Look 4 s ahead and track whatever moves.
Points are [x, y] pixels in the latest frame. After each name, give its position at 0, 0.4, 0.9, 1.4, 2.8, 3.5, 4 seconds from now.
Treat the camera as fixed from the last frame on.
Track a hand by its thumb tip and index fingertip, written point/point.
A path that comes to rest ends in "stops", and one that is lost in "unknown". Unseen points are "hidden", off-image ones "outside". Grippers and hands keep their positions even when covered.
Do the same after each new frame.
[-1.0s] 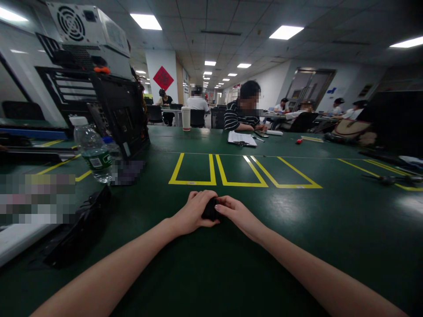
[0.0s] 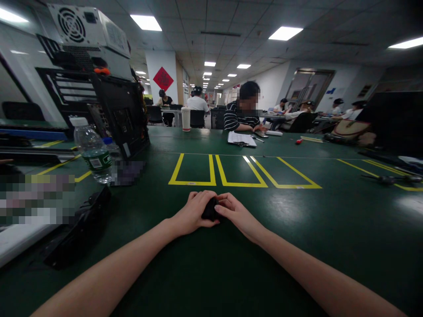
right hand: [218, 207]/[216, 200] [218, 208]/[217, 201] [218, 211]/[217, 202] [217, 216]/[217, 202] [220, 206]/[221, 199] stops

